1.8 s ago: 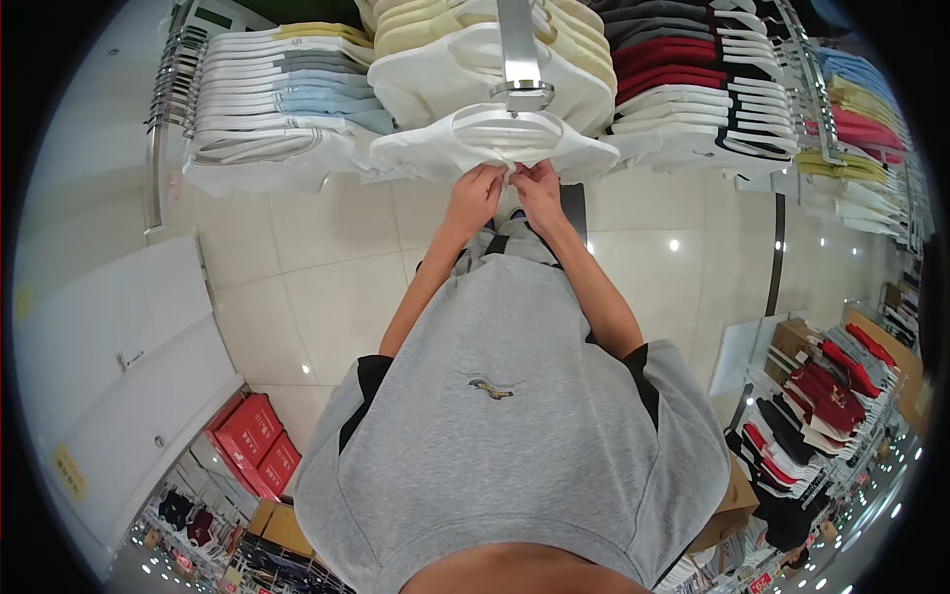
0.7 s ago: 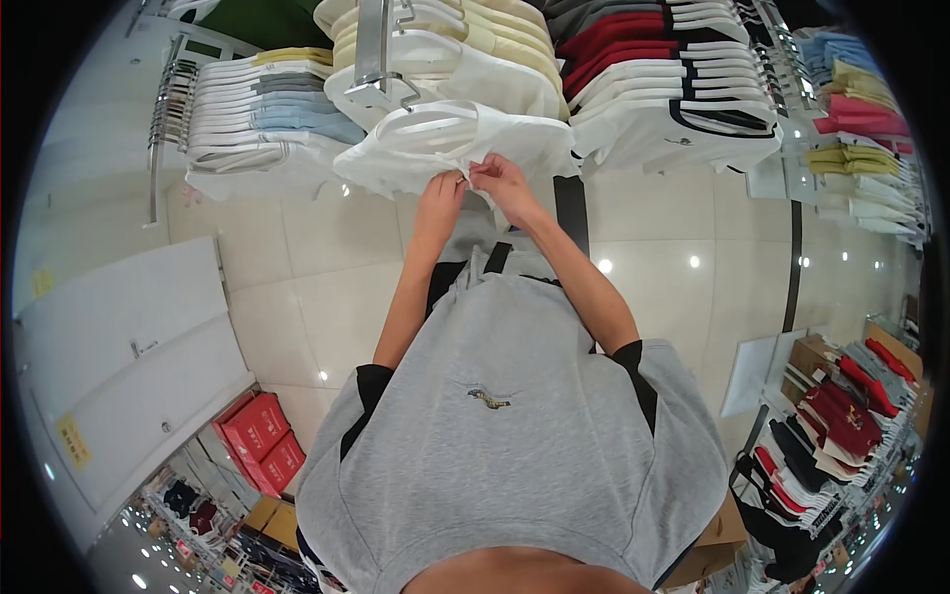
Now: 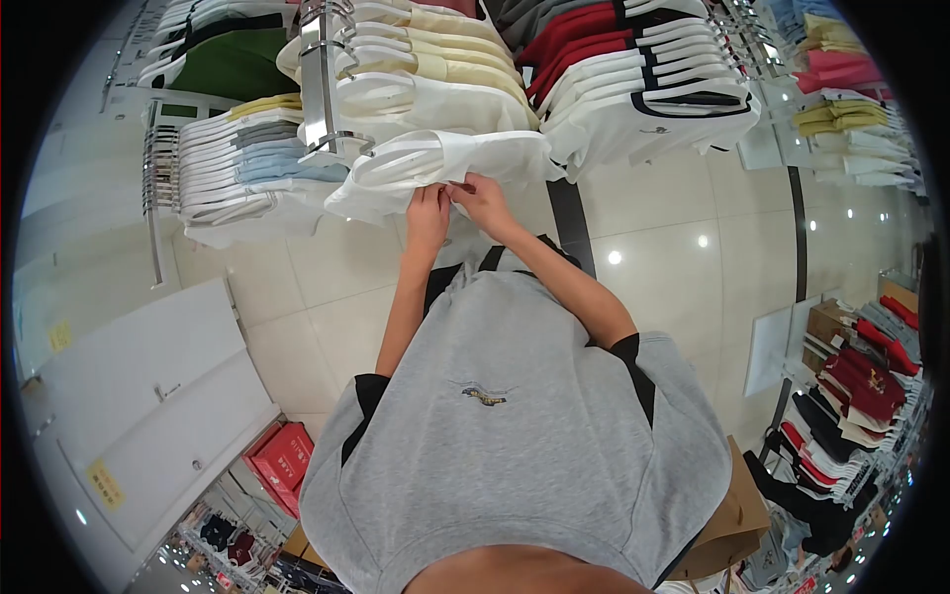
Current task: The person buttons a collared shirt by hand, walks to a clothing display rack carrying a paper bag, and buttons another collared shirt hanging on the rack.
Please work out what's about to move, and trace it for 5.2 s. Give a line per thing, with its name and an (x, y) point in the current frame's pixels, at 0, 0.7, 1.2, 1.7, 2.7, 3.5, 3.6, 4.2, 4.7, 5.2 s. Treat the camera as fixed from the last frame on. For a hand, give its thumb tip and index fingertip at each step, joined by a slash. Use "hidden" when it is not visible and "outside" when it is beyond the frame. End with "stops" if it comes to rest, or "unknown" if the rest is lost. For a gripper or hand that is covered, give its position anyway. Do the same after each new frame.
left hand: (445, 191)/(443, 184) (437, 172)/(438, 171) (441, 178)/(440, 174) (444, 186)/(436, 190) (437, 192)/(434, 186) (437, 192)/(443, 192) (441, 192)/(446, 195) (447, 197)/(444, 204) (442, 194)/(448, 200) (444, 195)/(450, 198)
right hand: (451, 186)/(452, 188) (449, 167)/(450, 167) (448, 174)/(443, 174) (455, 192)/(460, 176) (446, 192)/(453, 185) (460, 181)/(460, 181) (459, 186)/(459, 181) (458, 191)/(464, 187) (454, 190)/(457, 189) (454, 190)/(454, 189)

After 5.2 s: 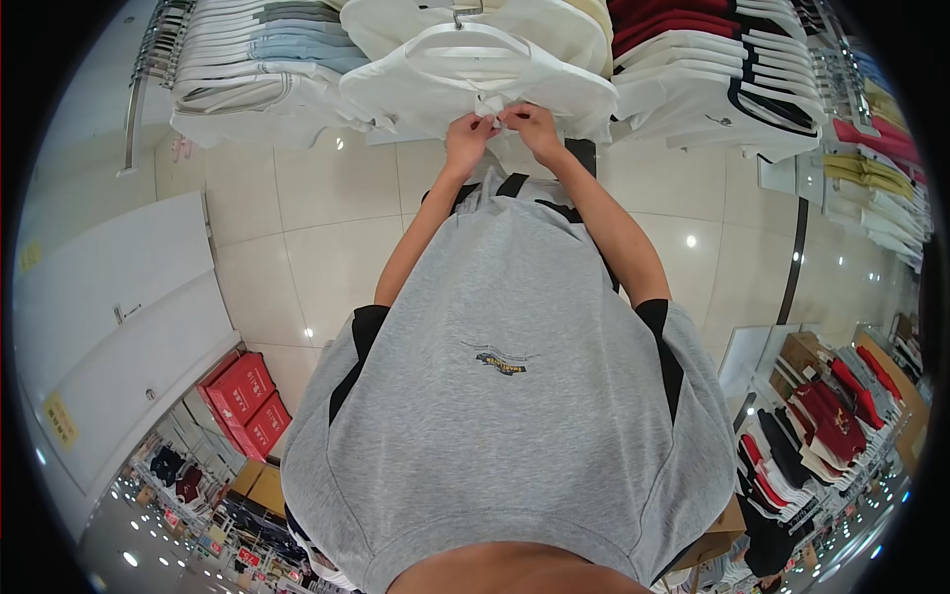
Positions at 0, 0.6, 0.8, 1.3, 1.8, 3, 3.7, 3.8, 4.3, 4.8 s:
left hand: (491, 118)/(494, 124) (502, 123)/(495, 116) (504, 121)/(494, 114) (504, 119)/(493, 121) (491, 114)/(496, 112) (471, 98)/(473, 108) (488, 109)/(491, 113) (478, 107)/(484, 108) (480, 111)/(482, 107) (485, 112)/(487, 112)
right hand: (502, 116)/(501, 116) (504, 115)/(503, 116) (504, 115)/(504, 115) (507, 114)/(505, 113) (499, 127)/(497, 120) (489, 137)/(492, 122) (496, 127)/(500, 120) stops

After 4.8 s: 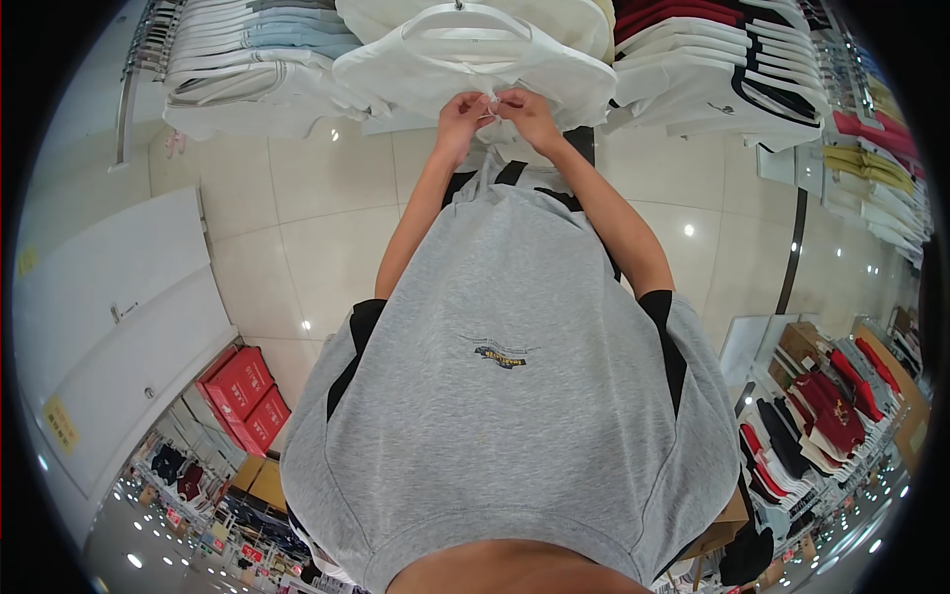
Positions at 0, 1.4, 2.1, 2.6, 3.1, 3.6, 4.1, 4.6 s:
left hand: (484, 98)/(486, 98) (484, 97)/(490, 101) (496, 103)/(499, 99) (496, 99)/(498, 90) (500, 100)/(498, 86) (500, 99)/(498, 88) stops
right hand: (493, 107)/(493, 102) (504, 102)/(506, 99) (508, 100)/(506, 98) (502, 99)/(497, 100) (511, 95)/(509, 97) (512, 95)/(512, 96) (510, 94)/(512, 90) (512, 95)/(515, 89)

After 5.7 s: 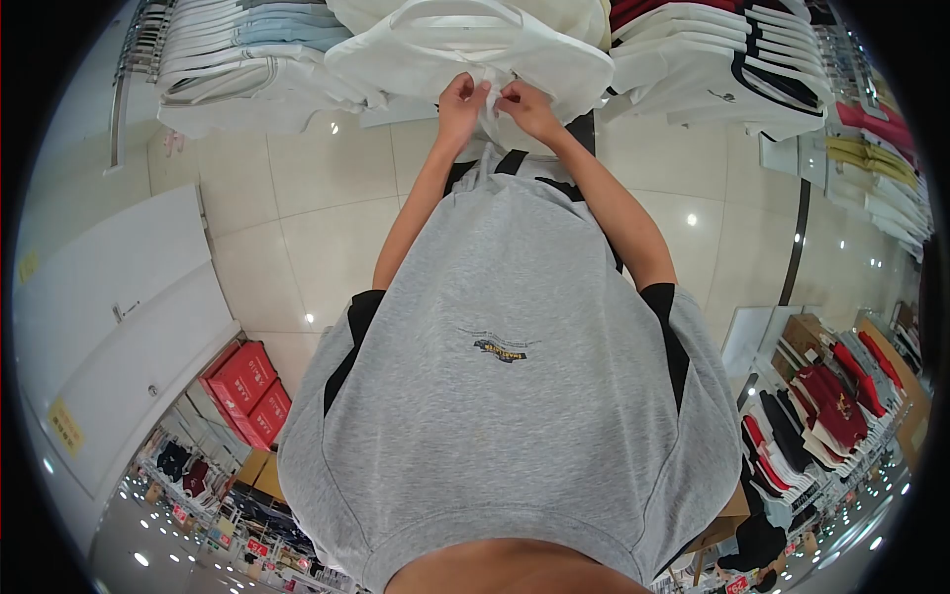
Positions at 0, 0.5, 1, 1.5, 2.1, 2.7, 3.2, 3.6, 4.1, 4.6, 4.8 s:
left hand: (484, 85)/(479, 95) (487, 96)/(480, 98) (473, 89)/(466, 89) (475, 87)/(476, 84) (487, 90)/(486, 87) (481, 94)/(481, 86) (480, 91)/(477, 85) (486, 86)/(485, 85) (484, 99)/(487, 93) (485, 104)/(489, 94) (489, 107)/(494, 100)
right hand: (499, 103)/(501, 100) (518, 83)/(515, 89) (511, 78)/(512, 79) (500, 91)/(502, 79) (493, 103)/(500, 92) (486, 101)/(491, 94) (502, 93)/(508, 93) (495, 96)/(505, 96) (492, 106)/(497, 99) (492, 112)/(491, 105) (497, 115)/(496, 106)

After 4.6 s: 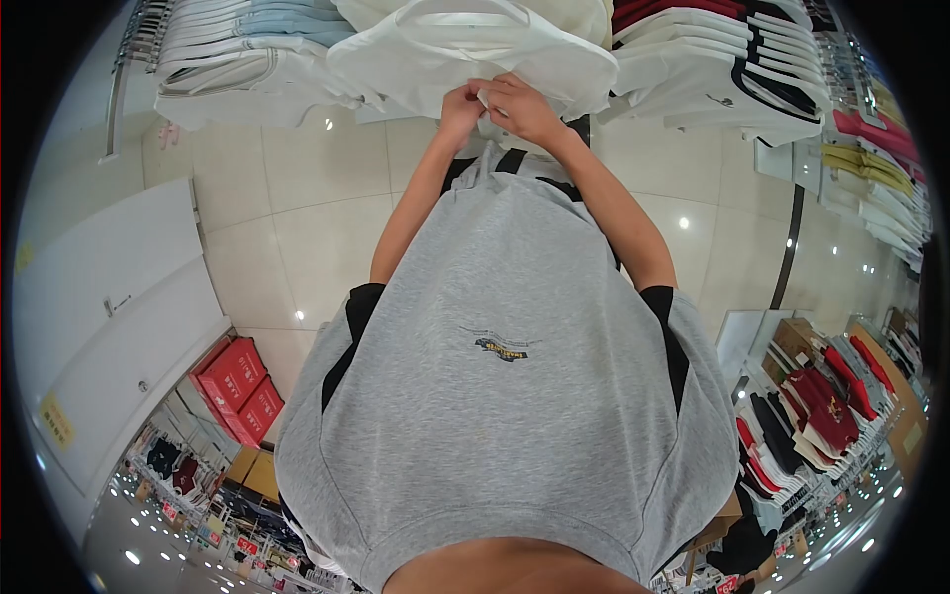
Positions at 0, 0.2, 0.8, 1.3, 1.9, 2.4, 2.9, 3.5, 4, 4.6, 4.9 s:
left hand: (483, 102)/(488, 92) (488, 105)/(493, 99) (484, 88)/(482, 86) (488, 90)/(486, 87) (499, 96)/(497, 93) (498, 101)/(497, 98) (501, 96)/(501, 93) (498, 90)/(496, 87) (502, 90)/(496, 83) (483, 81)/(485, 83) (478, 79)/(476, 81)
right hand: (491, 110)/(491, 103) (496, 113)/(495, 104) (503, 92)/(506, 88) (501, 97)/(503, 92) (503, 98)/(514, 94) (505, 100)/(514, 91) (505, 98)/(513, 91) (507, 91)/(510, 90) (508, 92)/(507, 90) (492, 108)/(500, 93) (492, 110)/(502, 109)

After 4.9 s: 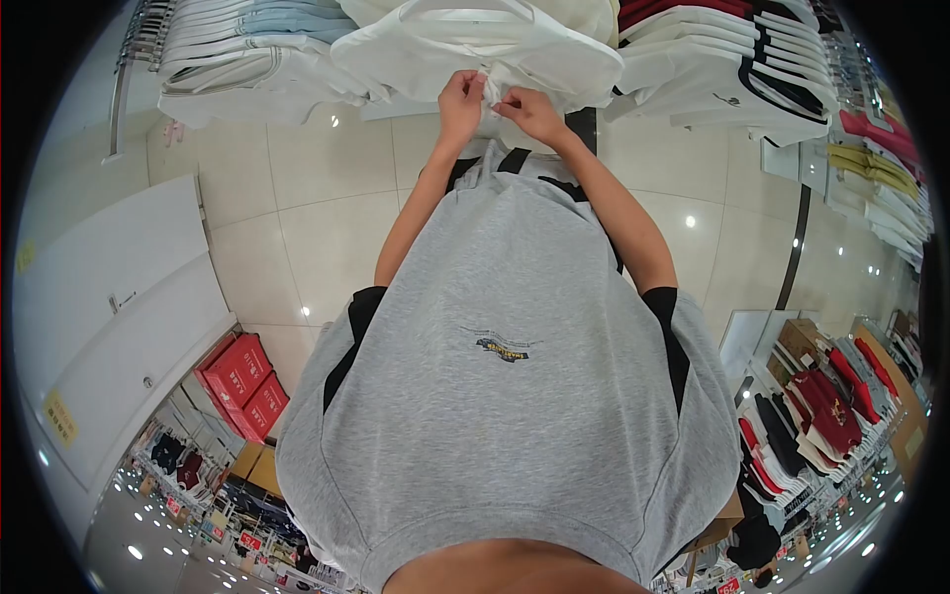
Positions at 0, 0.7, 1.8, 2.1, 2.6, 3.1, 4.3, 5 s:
left hand: (482, 77)/(481, 78) (489, 80)/(488, 77) (487, 87)/(495, 90) (492, 89)/(497, 90) (493, 87)/(500, 85) (496, 77)/(506, 78) (486, 76)/(498, 76) (480, 78)/(483, 77)
right hand: (496, 108)/(506, 107) (494, 102)/(505, 102) (504, 92)/(501, 89) (498, 101)/(500, 94) (508, 101)/(509, 93) (500, 104)/(518, 78) (502, 106)/(499, 92) (506, 97)/(512, 95)

